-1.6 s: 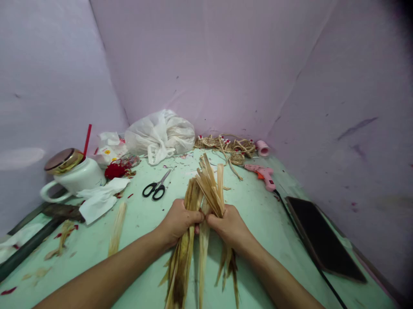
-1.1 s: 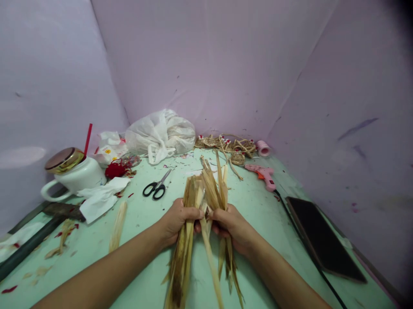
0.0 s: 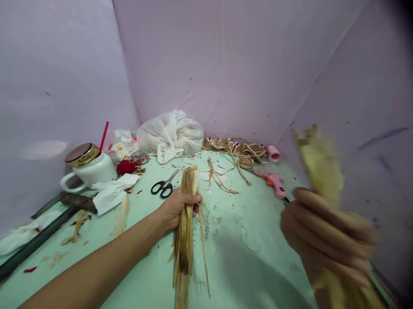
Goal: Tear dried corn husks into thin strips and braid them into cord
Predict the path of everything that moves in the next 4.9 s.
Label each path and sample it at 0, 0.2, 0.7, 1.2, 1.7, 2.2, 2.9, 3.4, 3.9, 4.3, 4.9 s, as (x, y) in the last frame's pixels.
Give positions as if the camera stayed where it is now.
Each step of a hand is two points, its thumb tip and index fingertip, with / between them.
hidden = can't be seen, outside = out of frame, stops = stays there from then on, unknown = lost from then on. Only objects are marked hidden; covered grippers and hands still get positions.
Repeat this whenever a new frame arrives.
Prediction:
bunch of wide dried corn husks: (186, 227) (188, 230) (188, 235) (193, 233) (201, 233) (195, 226) (190, 223) (188, 223) (190, 226) (192, 228) (193, 229)
bunch of thin corn husk strips: (236, 225) (237, 225) (230, 230) (235, 224) (230, 225) (231, 224) (238, 223) (240, 223) (235, 221) (231, 219) (228, 224)
left hand: (204, 199)/(199, 200) (207, 203)/(203, 204) (215, 211)/(208, 210) (213, 203)/(211, 207) (215, 213)/(220, 210) (212, 211)/(220, 206) (207, 207)/(203, 206) (200, 204)/(209, 202) unknown

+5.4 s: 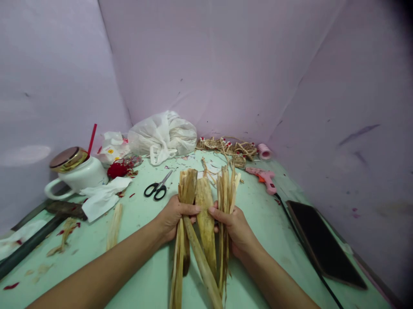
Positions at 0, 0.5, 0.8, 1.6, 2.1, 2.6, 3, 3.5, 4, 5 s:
bunch of wide dried corn husks: (185, 230) (185, 231) (187, 234) (184, 229) (184, 230) (184, 229) (186, 230) (188, 236) (189, 238) (180, 229)
bunch of thin corn husk strips: (224, 221) (222, 224) (221, 224) (225, 223) (229, 222) (279, 221) (235, 220) (227, 222) (225, 222) (261, 205)
left hand: (205, 211)/(206, 207) (205, 211)/(200, 210) (208, 216)/(207, 211) (204, 209)/(201, 208) (206, 211)/(208, 205) (201, 206)/(195, 205) (205, 210)/(202, 207) (207, 218)/(207, 216) (207, 220)/(208, 218) (199, 201)/(195, 206)
right hand: (207, 209)/(212, 211) (206, 216)/(203, 214) (205, 216)/(208, 220) (211, 211)/(204, 205) (213, 211)/(211, 208) (274, 195)/(274, 193) (218, 203)/(226, 206) (207, 215)/(217, 215) (209, 217)/(212, 214) (247, 193)/(253, 188)

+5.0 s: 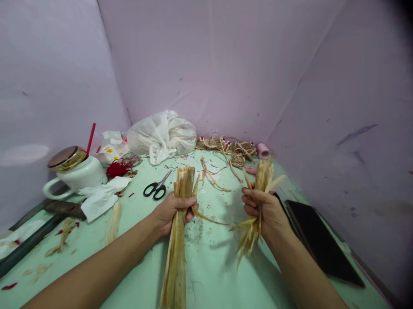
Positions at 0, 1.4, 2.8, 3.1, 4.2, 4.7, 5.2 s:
bunch of wide dried corn husks: (179, 228) (182, 229) (187, 233) stops
bunch of thin corn husk strips: (259, 204) (212, 223) (230, 219) (224, 223) (227, 233) (223, 226) (232, 221)
left hand: (198, 200)/(194, 206) (194, 197)/(196, 199) (211, 218)/(202, 216) (209, 213)/(202, 213) (204, 214)/(201, 215) (205, 215)/(201, 215) (206, 207)/(206, 212)
right hand: (246, 192)/(252, 188) (190, 236)/(203, 235) (210, 205)/(221, 210) (202, 220)/(200, 213) (207, 225)/(202, 226) (204, 219)/(203, 220) (218, 197)/(220, 201)

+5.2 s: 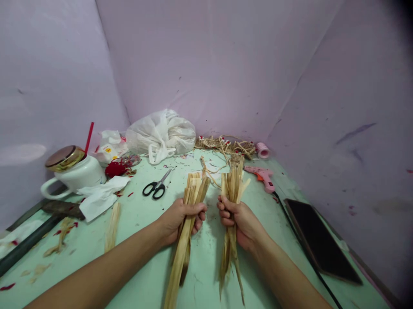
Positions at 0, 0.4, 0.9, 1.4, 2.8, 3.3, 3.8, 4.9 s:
bunch of thin corn husk strips: (231, 220) (228, 223) (220, 224) (216, 223) (217, 223) (213, 225) (222, 221) (220, 222)
left hand: (205, 206)/(206, 211) (201, 202)/(204, 206) (206, 209)/(203, 209) (204, 208)/(200, 213) (205, 207)/(200, 208) (205, 210)/(200, 206) (203, 213)/(202, 207) (207, 219)/(207, 216)
right hand: (217, 196)/(220, 200) (212, 199)/(213, 207) (203, 208)/(201, 208) (200, 208)/(202, 219) (207, 200)/(203, 211) (201, 204)/(197, 211) (205, 205)/(208, 212) (203, 212)/(206, 220)

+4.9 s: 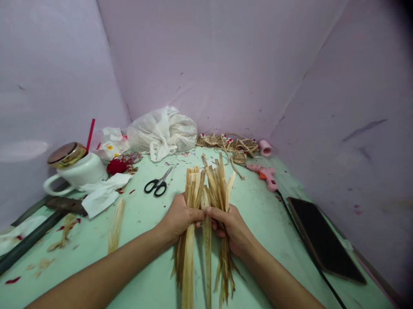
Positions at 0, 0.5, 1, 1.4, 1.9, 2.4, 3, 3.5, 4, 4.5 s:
bunch of wide dried corn husks: (188, 232) (191, 232) (191, 230) (191, 227) (187, 227) (188, 227) (189, 227) (190, 229) (187, 230) (184, 243)
bunch of thin corn husk strips: (223, 220) (232, 218) (228, 222) (228, 220) (223, 223) (224, 222) (227, 223) (225, 223) (226, 225) (222, 239)
left hand: (210, 217)/(209, 214) (215, 214)/(210, 208) (212, 210)/(214, 203) (209, 208)/(212, 203) (207, 205)/(204, 204) (212, 209)/(204, 205) (204, 204)/(199, 206) (206, 204)/(200, 209) (207, 208)/(201, 207) (202, 215)/(195, 218)
right hand: (205, 210)/(209, 218) (217, 193)/(222, 205) (212, 200)/(214, 205) (211, 200)/(214, 204) (209, 200)/(204, 204) (208, 201)/(204, 206) (209, 205)/(210, 205) (204, 208)/(204, 210) (209, 209)/(209, 206) (200, 218)/(203, 215)

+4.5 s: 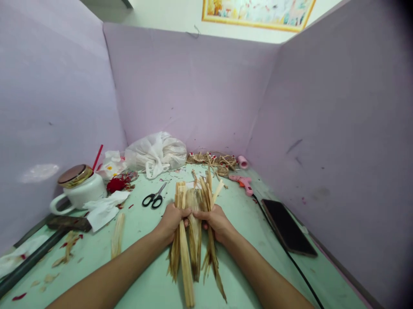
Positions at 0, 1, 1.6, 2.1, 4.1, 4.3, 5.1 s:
bunch of wide dried corn husks: (183, 233) (186, 240) (188, 241) (185, 241) (186, 237) (185, 236) (173, 229)
bunch of thin corn husk strips: (210, 227) (219, 232) (220, 232) (218, 233) (220, 233) (220, 232) (236, 224)
left hand: (195, 210)/(190, 213) (201, 217)/(202, 215) stops
right hand: (193, 213)/(195, 212) (203, 219)/(206, 219) (203, 220)/(204, 219) (201, 222)/(202, 221) (210, 217)/(203, 215) (210, 216)/(205, 216) (228, 205)/(229, 205)

